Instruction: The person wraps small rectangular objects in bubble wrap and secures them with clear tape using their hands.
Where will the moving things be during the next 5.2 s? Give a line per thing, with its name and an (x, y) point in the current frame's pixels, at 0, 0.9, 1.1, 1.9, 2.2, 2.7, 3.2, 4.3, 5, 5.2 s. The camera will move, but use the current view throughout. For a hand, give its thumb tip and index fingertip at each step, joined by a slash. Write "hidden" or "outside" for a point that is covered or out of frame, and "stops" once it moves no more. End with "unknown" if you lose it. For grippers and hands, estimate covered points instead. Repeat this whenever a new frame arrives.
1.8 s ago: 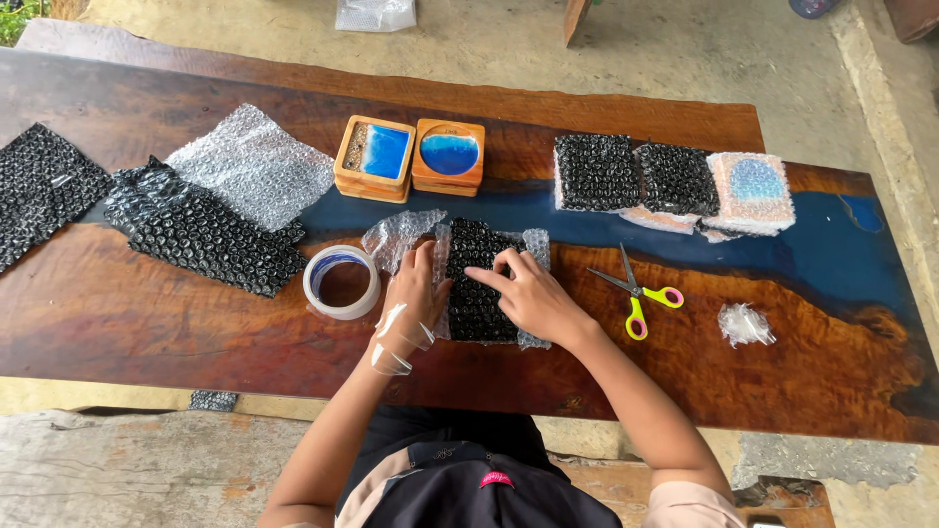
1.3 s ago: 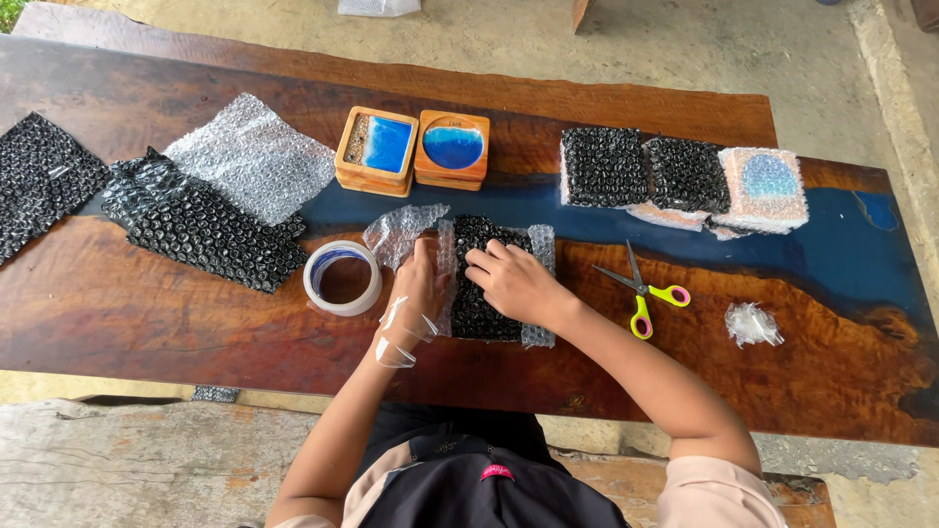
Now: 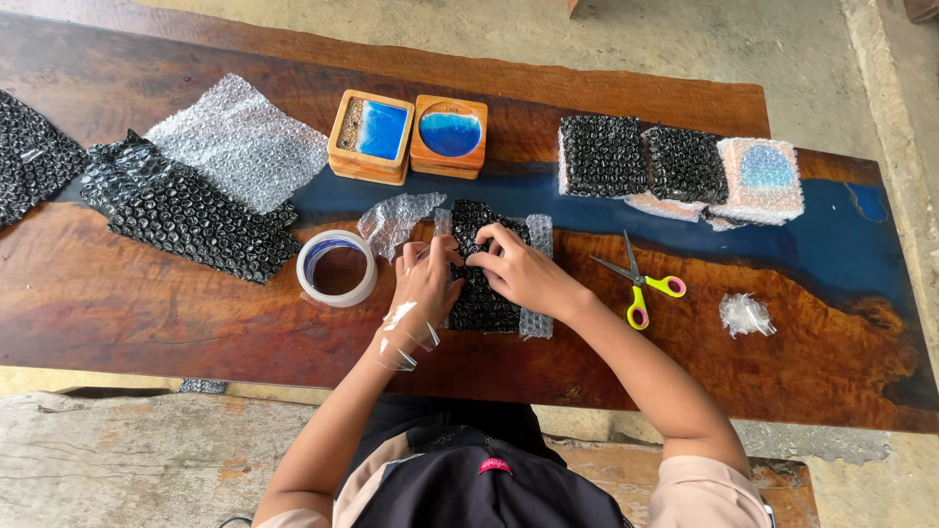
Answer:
black and clear bubble-wrapped package: (491, 270) (492, 273) (492, 273) (501, 277) stops
left hand: (460, 286)/(457, 250) (476, 315)/(460, 277) (454, 292)/(441, 259) (471, 278)/(450, 246) (484, 279)/(463, 248) (491, 283)/(476, 252) (491, 282)/(488, 268) (484, 305)/(485, 259) (484, 305)/(481, 265) (481, 305)/(480, 266)
right hand: (487, 270)/(479, 267) (475, 247)/(469, 262) (475, 250)/(473, 262) (489, 262)/(475, 261) (489, 267)/(483, 255) (506, 268)/(482, 266) (495, 257)/(492, 256) (488, 236)/(486, 240) (471, 273)/(475, 252) (475, 261)/(481, 254)

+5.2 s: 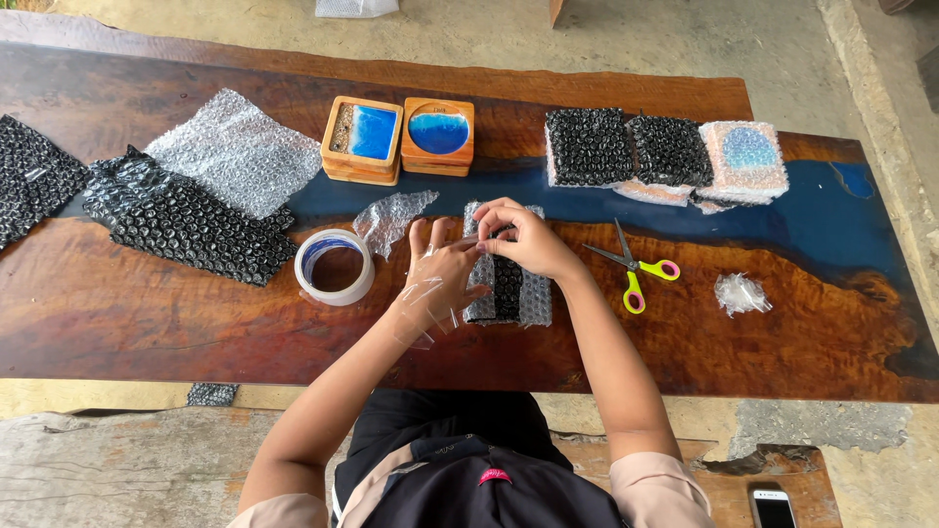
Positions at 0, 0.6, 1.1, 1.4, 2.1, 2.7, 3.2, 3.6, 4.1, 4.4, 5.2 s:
clear tape strip: (471, 242) (509, 224) (493, 249) (492, 248) (497, 253) (497, 248) (501, 249) hidden hidden hidden hidden
left hand: (483, 291)/(480, 253) (485, 292)/(488, 225) (487, 292)/(489, 238) (488, 292)/(488, 239) (489, 292)/(486, 237) (489, 292)/(485, 238) (492, 292)/(487, 262) (492, 291)/(488, 261) (508, 289)/(502, 262) (461, 293)/(464, 288) (481, 298)/(480, 300)
right hand: (475, 245)/(480, 239) (524, 234)/(528, 234) (509, 254)/(512, 253) (509, 254)/(497, 252) (509, 253)/(495, 262) (507, 253)/(509, 254) (515, 246)/(517, 255) (524, 266)/(516, 260) (525, 266)/(510, 261) (553, 276)/(548, 268) (547, 311)/(538, 307)

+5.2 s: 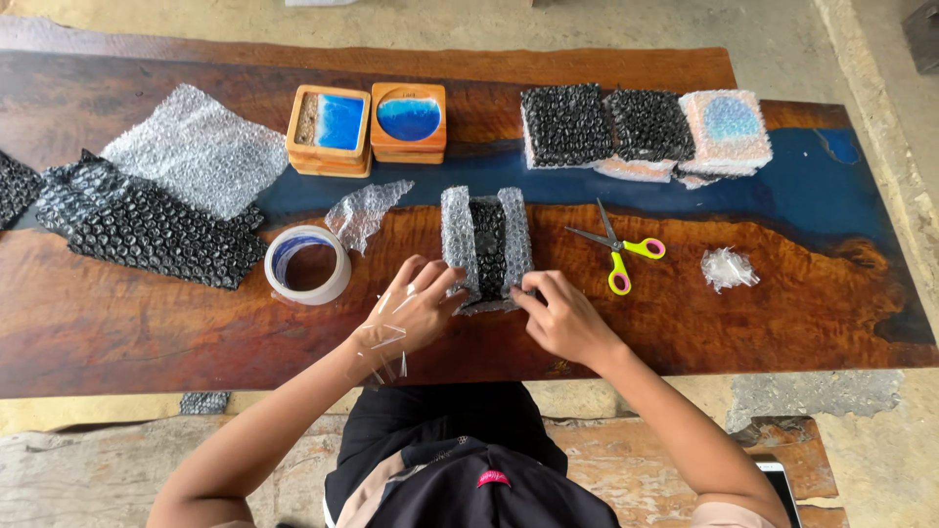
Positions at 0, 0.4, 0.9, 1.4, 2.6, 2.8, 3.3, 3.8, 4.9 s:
black and clear bubble-wrapped package: (487, 251) (488, 249) (486, 247) (482, 242) (480, 246) (480, 245) (480, 240) (477, 236) (470, 236)
left hand: (458, 296)/(457, 299) (469, 314)/(458, 302) (474, 316)/(465, 302) (460, 286)/(460, 294) (449, 308)/(444, 290) (451, 298)/(447, 292) (451, 289)/(452, 287) (451, 281)/(460, 273) (459, 274)/(461, 262)
right hand: (527, 305)/(519, 302) (510, 303)/(510, 296) (510, 293)/(512, 292) (502, 292)/(502, 294) (510, 293)/(509, 288) (512, 291)/(505, 286) (510, 288)/(495, 281) (506, 279)/(500, 276) (498, 269)/(502, 266)

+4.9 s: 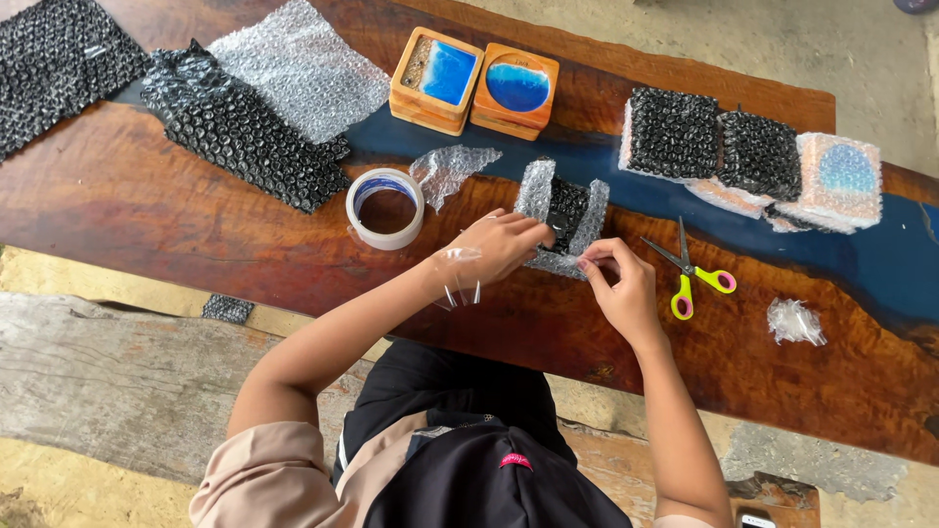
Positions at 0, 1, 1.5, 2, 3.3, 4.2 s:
clear tape strip: hidden (530, 227) (526, 226) (519, 237) (582, 270) (574, 262)
left hand: (537, 254)/(544, 242) (531, 259)/(560, 267) (530, 280)/(557, 294) (539, 274)/(566, 284) (533, 253)/(577, 265) (526, 258)/(577, 272)
right hand: (580, 259)/(584, 256) (546, 224)/(542, 220) (534, 226)/(535, 219) (528, 234)/(531, 221) (587, 276)/(599, 232) (585, 271)/(590, 228)

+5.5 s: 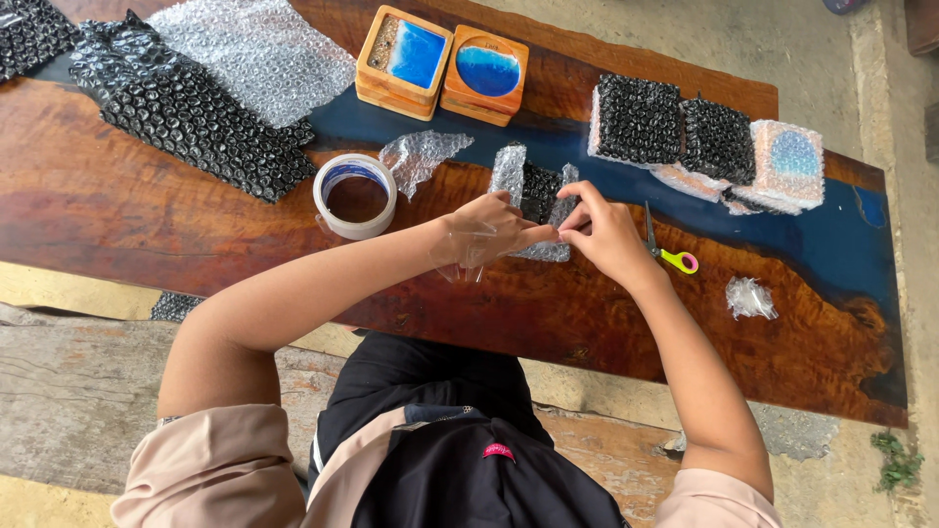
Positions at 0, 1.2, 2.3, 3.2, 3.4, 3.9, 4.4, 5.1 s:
clear tape strip: hidden hidden (490, 224) (549, 240) (550, 239) (538, 255) (545, 246) (506, 269)
left hand: (496, 246)/(553, 228) (494, 238)/(539, 244) (514, 243)/(547, 245) (502, 258)/(495, 223) (473, 274)/(473, 227) (487, 249)/(483, 248) (488, 248)/(486, 230) (492, 247)/(491, 226)
right hand: (560, 236)/(558, 197) (549, 243)/(589, 170) (495, 222)/(506, 222) (552, 237)/(541, 231) (553, 235)/(538, 231) (531, 252)/(519, 236) (543, 249)/(526, 225) (510, 271)/(518, 234)

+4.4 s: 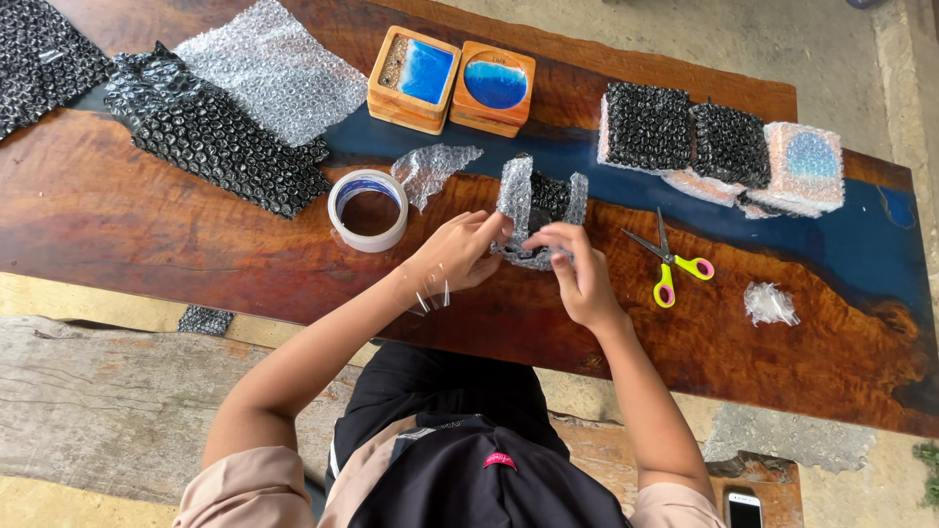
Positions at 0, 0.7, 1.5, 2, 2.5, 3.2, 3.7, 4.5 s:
clear tape strip: (558, 254) (520, 276) (519, 240) (519, 239) (515, 239) (505, 242) (504, 241) (516, 237)
right hand: (556, 256)/(539, 232) (524, 279)/(531, 242) (538, 245)/(543, 242) (540, 240)/(532, 242) (540, 233)/(525, 238) (510, 245)/(511, 244) (508, 251)/(506, 246) (525, 235)/(529, 224)

